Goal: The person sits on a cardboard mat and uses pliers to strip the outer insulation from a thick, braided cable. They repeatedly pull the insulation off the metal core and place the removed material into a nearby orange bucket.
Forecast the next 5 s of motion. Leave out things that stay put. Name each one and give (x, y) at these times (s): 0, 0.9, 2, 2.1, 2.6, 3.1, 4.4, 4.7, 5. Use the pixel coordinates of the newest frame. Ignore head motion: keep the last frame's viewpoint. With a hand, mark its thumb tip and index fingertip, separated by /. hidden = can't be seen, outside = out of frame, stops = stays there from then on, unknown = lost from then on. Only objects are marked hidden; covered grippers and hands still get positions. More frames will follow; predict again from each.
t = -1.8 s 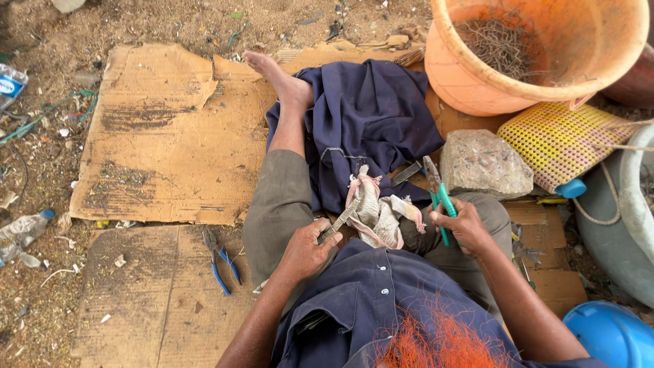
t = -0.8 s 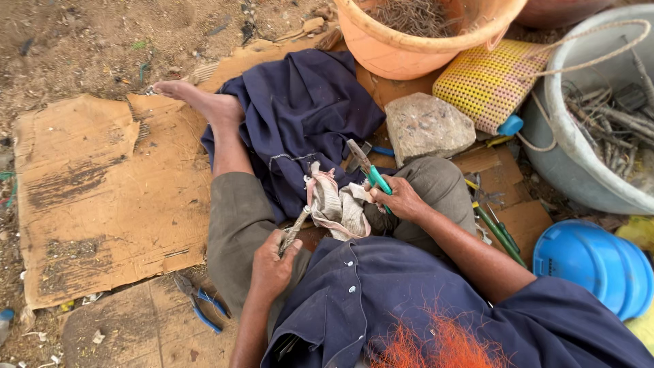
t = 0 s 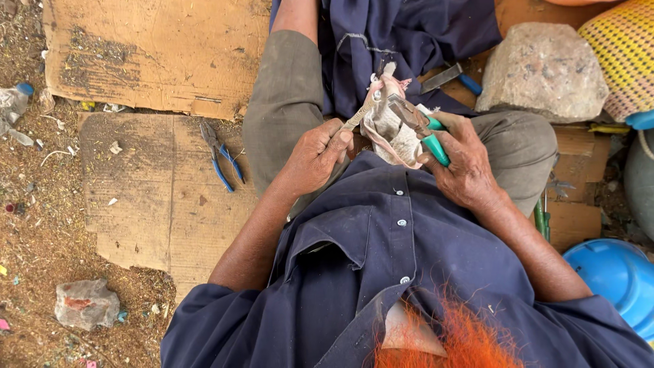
green-handled pliers: (424, 130) (420, 130) (420, 143) (420, 143) (416, 155) (409, 151) (454, 126) (432, 142) (430, 145)
thick braided cable: (347, 126) (351, 130) (360, 119) (358, 120) (286, 140) (297, 137) (304, 146) stops
left hand: (350, 130)/(347, 148) (357, 134)/(352, 147) (362, 125)/(359, 132) (358, 124)/(344, 130) (345, 143)/(317, 135) (332, 131)/(307, 137) (359, 130)/(340, 133) (355, 138)/(338, 141) (357, 139)/(339, 140)
right hand: (419, 159)/(423, 131) (417, 161)/(426, 138) (417, 175)/(424, 170) (417, 175)/(424, 172) (430, 180)/(428, 184) (429, 178)/(423, 189) (456, 164)/(450, 145) (440, 178)/(431, 152) (438, 176)/(436, 157)

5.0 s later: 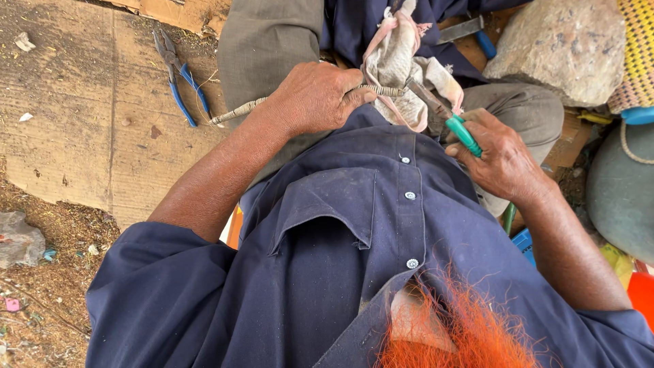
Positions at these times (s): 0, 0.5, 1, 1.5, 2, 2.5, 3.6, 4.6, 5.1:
green-handled pliers: (448, 118) (442, 112) (450, 100) (470, 100) outside (486, 72) (430, 85) (436, 83) (411, 82)
thick braided cable: (307, 94) (312, 92) (309, 85) (300, 70) (314, 71) (309, 75) (298, 81) stops
left hand: (373, 96)/(349, 94) (376, 100)/(344, 93) (373, 78)/(344, 79) (352, 49)/(325, 60) (357, 52)/(330, 65) (358, 60)/(333, 71) (362, 75)/(332, 79) (361, 59)/(336, 65) (359, 59)/(331, 68)
right hand: (449, 152)/(451, 131) (445, 143)/(447, 151) (447, 134)/(459, 129) (462, 133)/(473, 128) outside (474, 108)/(476, 95) (434, 116)/(447, 113) (438, 120)/(461, 129) (411, 109)/(420, 122)

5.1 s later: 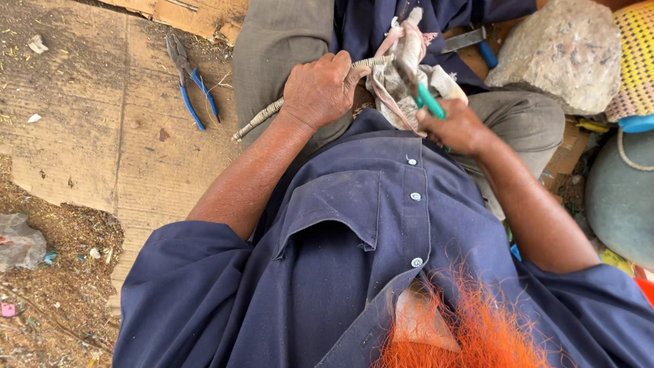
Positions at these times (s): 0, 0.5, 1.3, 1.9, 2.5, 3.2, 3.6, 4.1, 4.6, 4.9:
green-handled pliers: (418, 90) (452, 82) (459, 96) (430, 107) (453, 33) (491, 101) (439, 36) (439, 56) stops
thick braided cable: (309, 87) (311, 86) (310, 85) (305, 85) (307, 88) (308, 86) (321, 100) (320, 101) (318, 94) (316, 95)
left hand: (368, 69)/(340, 77) (370, 65)/(342, 74) (368, 60)/(341, 73) (364, 61)/(338, 71) (371, 76)/(343, 81) (365, 65)/(340, 75) (372, 82)/(349, 86) stops
right hand: (418, 117)/(427, 130) (453, 122)/(468, 124) (456, 131)/(469, 131) (433, 136)/(446, 140) (452, 67)/(466, 79) (488, 139)/(508, 136) (435, 65)/(444, 62) (434, 73)/(423, 87) (427, 68)/(422, 85) (425, 68)/(420, 82)

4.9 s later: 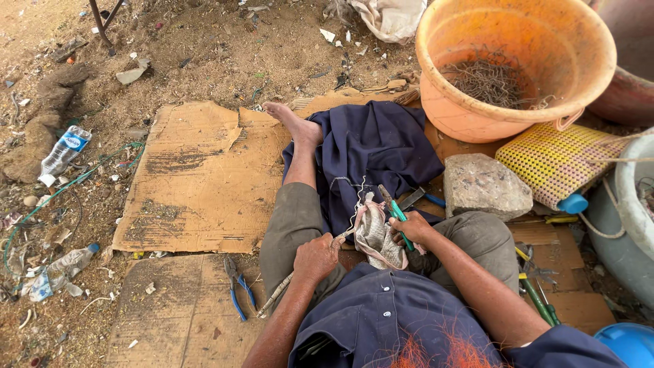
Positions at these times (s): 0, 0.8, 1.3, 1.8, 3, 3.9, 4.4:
green-handled pliers: (393, 208) (394, 204) (394, 204) (394, 205) (405, 228) (398, 197) (403, 189)
right hand: (390, 219)/(392, 229) (391, 217)/(393, 227) (392, 218)/(394, 227) (391, 217)/(393, 227) (415, 253)/(408, 233) (407, 214)/(408, 203) (405, 206)/(408, 198)

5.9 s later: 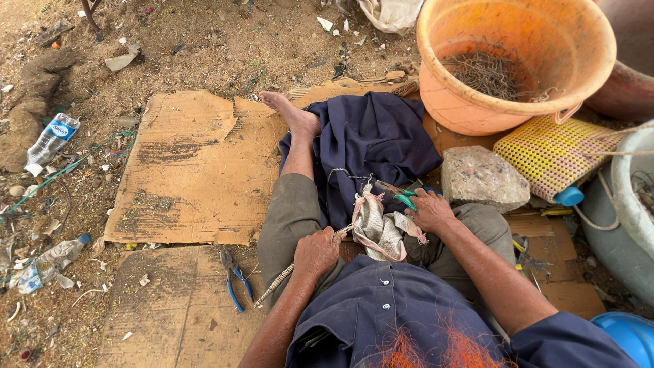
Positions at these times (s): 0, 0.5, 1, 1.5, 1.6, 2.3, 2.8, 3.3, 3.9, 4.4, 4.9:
green-handled pliers: (400, 195) (399, 194) (381, 180) (387, 182) (383, 179) (385, 169) (392, 164) (397, 169) (404, 172) (442, 183) (427, 199)
thick braided cable: (311, 251) (307, 247) (435, 208) (468, 220) (457, 214) (317, 232) (246, 247) (249, 231) (221, 232) (233, 217) (258, 232)
left hand: (344, 233)/(329, 245) (342, 222)/(326, 234) (459, 202)/(438, 215) (469, 227)/(442, 236) (454, 222)/(436, 227) (323, 234)/(312, 259) (249, 257)/(239, 284) (248, 239)/(243, 265) (222, 237)/(221, 256) (234, 223)/(230, 249) (255, 238)/(254, 262)
right hand: (407, 212)/(412, 201) (406, 210)/(412, 202) (398, 189)/(402, 186) (385, 183)/(390, 192) (387, 194)/(392, 195) (389, 187)/(392, 184) (394, 183)/(398, 178) (398, 186)/(399, 180) (402, 192)/(396, 185) (445, 206)/(433, 210) (428, 219)/(411, 213)

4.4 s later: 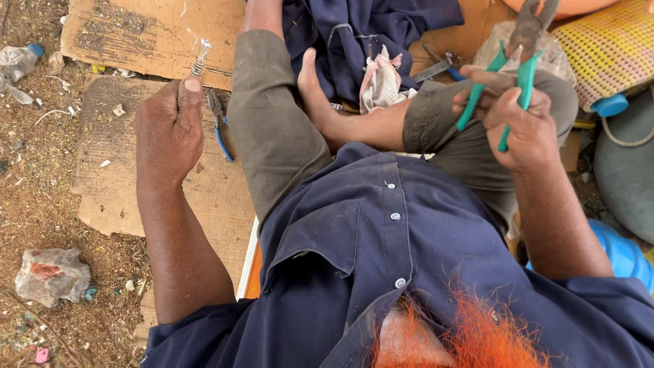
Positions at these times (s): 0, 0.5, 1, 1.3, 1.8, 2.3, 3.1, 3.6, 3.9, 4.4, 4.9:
green-handled pliers: (514, 59) (475, 84) (413, 113) (409, 121) (408, 130) (404, 122) (396, 94) (404, 97) (404, 96) (404, 97) (404, 102)
thick braided cable: (195, 72) (233, 101) (303, 111) (312, 119) (287, 146) (294, 138) (361, 74) (302, 109) (302, 107) (304, 107) (304, 115)
left hand: (197, 81)/(194, 120) (230, 109)/(229, 141) (308, 113)/(292, 134) (329, 120)/(302, 135) (339, 136)/(311, 141) (336, 128)/(318, 130) (376, 70)/outside unknown
right hand: (506, 95)/(483, 100) (469, 112)/(444, 101) (409, 142)/(398, 131) (410, 149)/(399, 130) (412, 161)/(398, 139) (412, 148)/(409, 134) (403, 120)/(416, 116) (409, 122)/(419, 117) (408, 122)/(416, 116) (408, 123)/(416, 118) (408, 126)/(418, 123)

